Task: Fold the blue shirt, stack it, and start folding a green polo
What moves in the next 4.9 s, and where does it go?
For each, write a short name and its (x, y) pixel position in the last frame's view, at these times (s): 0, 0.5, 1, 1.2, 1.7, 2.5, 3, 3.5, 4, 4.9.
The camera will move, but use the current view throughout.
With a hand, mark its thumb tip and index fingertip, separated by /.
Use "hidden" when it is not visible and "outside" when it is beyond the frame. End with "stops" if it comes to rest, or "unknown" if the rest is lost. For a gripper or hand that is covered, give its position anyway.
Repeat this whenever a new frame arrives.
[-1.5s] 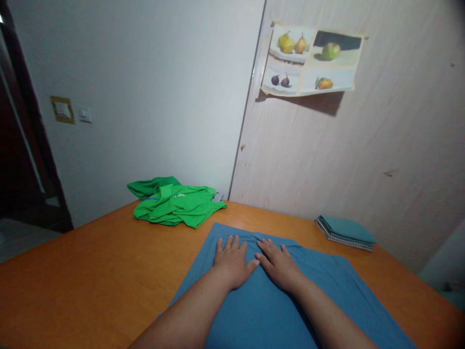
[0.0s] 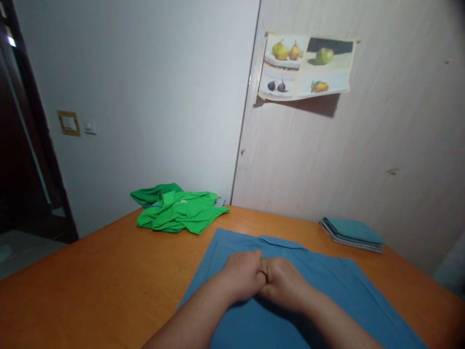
left hand: (259, 276)/(262, 271) (261, 276)/(263, 274) (258, 265)/(263, 259) (258, 263)/(261, 250) unknown
right hand: (262, 286)/(260, 291) (264, 287)/(263, 292) (261, 268)/(261, 270) (269, 249)/(268, 246) (269, 248)/(278, 240) (283, 245)/(297, 242) (282, 248)/(295, 243) (274, 249)/(285, 241) (264, 257)/(268, 243) (274, 248)/(279, 240)

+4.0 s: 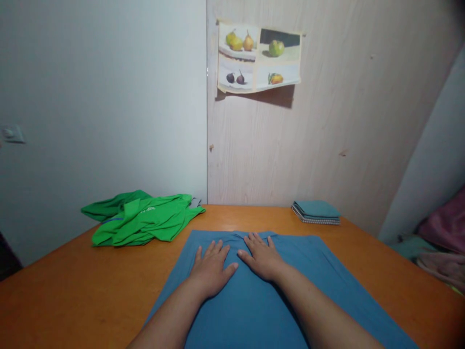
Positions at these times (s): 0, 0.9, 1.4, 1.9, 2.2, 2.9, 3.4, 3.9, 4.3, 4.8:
blue polo shirt: (254, 294) (254, 294) (254, 294) (254, 294) (254, 294) (254, 294) (254, 294) (254, 294) (265, 300) (266, 301)
left hand: (237, 265)/(230, 248) (233, 260)/(224, 245) (233, 259)/(223, 243) (233, 258)/(224, 244) (231, 267)/(222, 251) (216, 290)/(207, 265) (209, 299)/(208, 279) outside outside outside
right hand: (239, 252)/(244, 237) (248, 241)/(254, 232) (293, 277)/(298, 260) (313, 284)/(319, 266) (314, 284)/(319, 267) (319, 288)/(321, 268) (372, 310)/(363, 286) outside outside outside

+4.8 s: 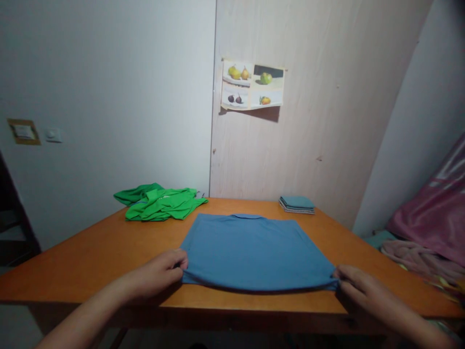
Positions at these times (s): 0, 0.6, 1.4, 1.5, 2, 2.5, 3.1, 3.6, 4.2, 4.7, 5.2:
blue polo shirt: (251, 252) (249, 244) stops
left hand: (181, 273)/(181, 275) (197, 229)/(192, 239) (194, 242)/(193, 239) (195, 239)/(193, 237) (216, 240)/(215, 233) (217, 250)/(212, 236) (208, 254)/(212, 244) (253, 264)/(250, 247) (252, 264)/(248, 246) unknown
right hand: (340, 283)/(338, 287) (312, 250)/(312, 251) (317, 249)/(316, 245) (318, 246)/(317, 242) (295, 242)/(297, 236) (291, 254)/(295, 242) (303, 255)/(303, 244) (254, 262)/(255, 245) (270, 254)/(276, 241) (292, 251)/(300, 242) (313, 261)/(311, 250)

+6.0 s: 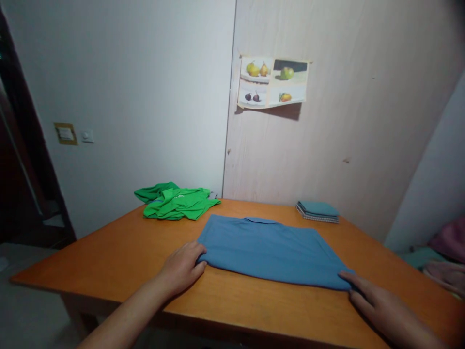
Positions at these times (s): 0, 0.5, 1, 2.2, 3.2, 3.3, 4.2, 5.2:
left hand: (203, 263)/(208, 256) (202, 256)/(206, 254) (194, 264)/(191, 267) (213, 225)/(209, 229) (205, 223)/(201, 218) (214, 222)/(211, 217) (235, 250)/(230, 235) (273, 255)/(270, 240)
right hand: (350, 293)/(340, 275) (351, 289)/(339, 275) (373, 290)/(370, 297) (325, 239)/(324, 245) (336, 235)/(336, 236) (328, 233)/(326, 232) unknown

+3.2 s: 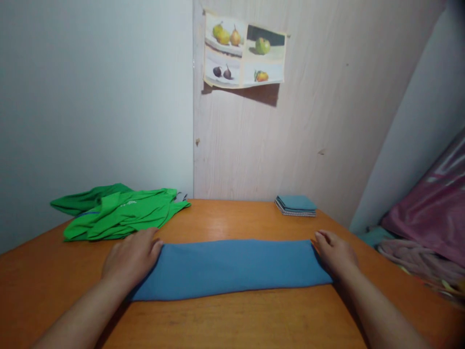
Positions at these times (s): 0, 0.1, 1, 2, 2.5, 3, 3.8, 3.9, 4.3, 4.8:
left hand: (162, 240)/(158, 233) (173, 240)/(171, 230) (204, 274)/(199, 250) (252, 273)/(249, 250) unknown
right hand: (317, 234)/(316, 234) (310, 234)/(307, 231) unknown

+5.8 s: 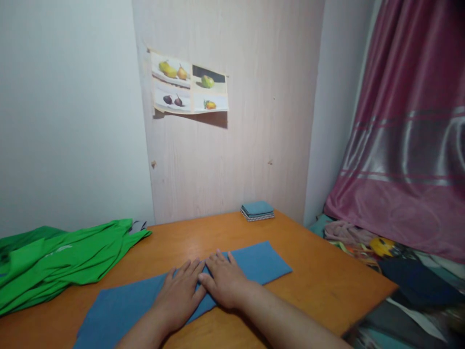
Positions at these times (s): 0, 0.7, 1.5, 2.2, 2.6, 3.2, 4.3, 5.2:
left hand: (210, 283)/(206, 264) (212, 284)/(205, 264) (212, 281)/(206, 264) (178, 302)/(171, 278) (161, 310)/(152, 285) unknown
right hand: (201, 275)/(206, 258) (244, 262)/(250, 247) (246, 259)/(255, 246) (252, 264)/(256, 249) (252, 263)/(257, 248) (250, 261)/(256, 247) (179, 296)/(192, 268) (181, 298)/(195, 268)

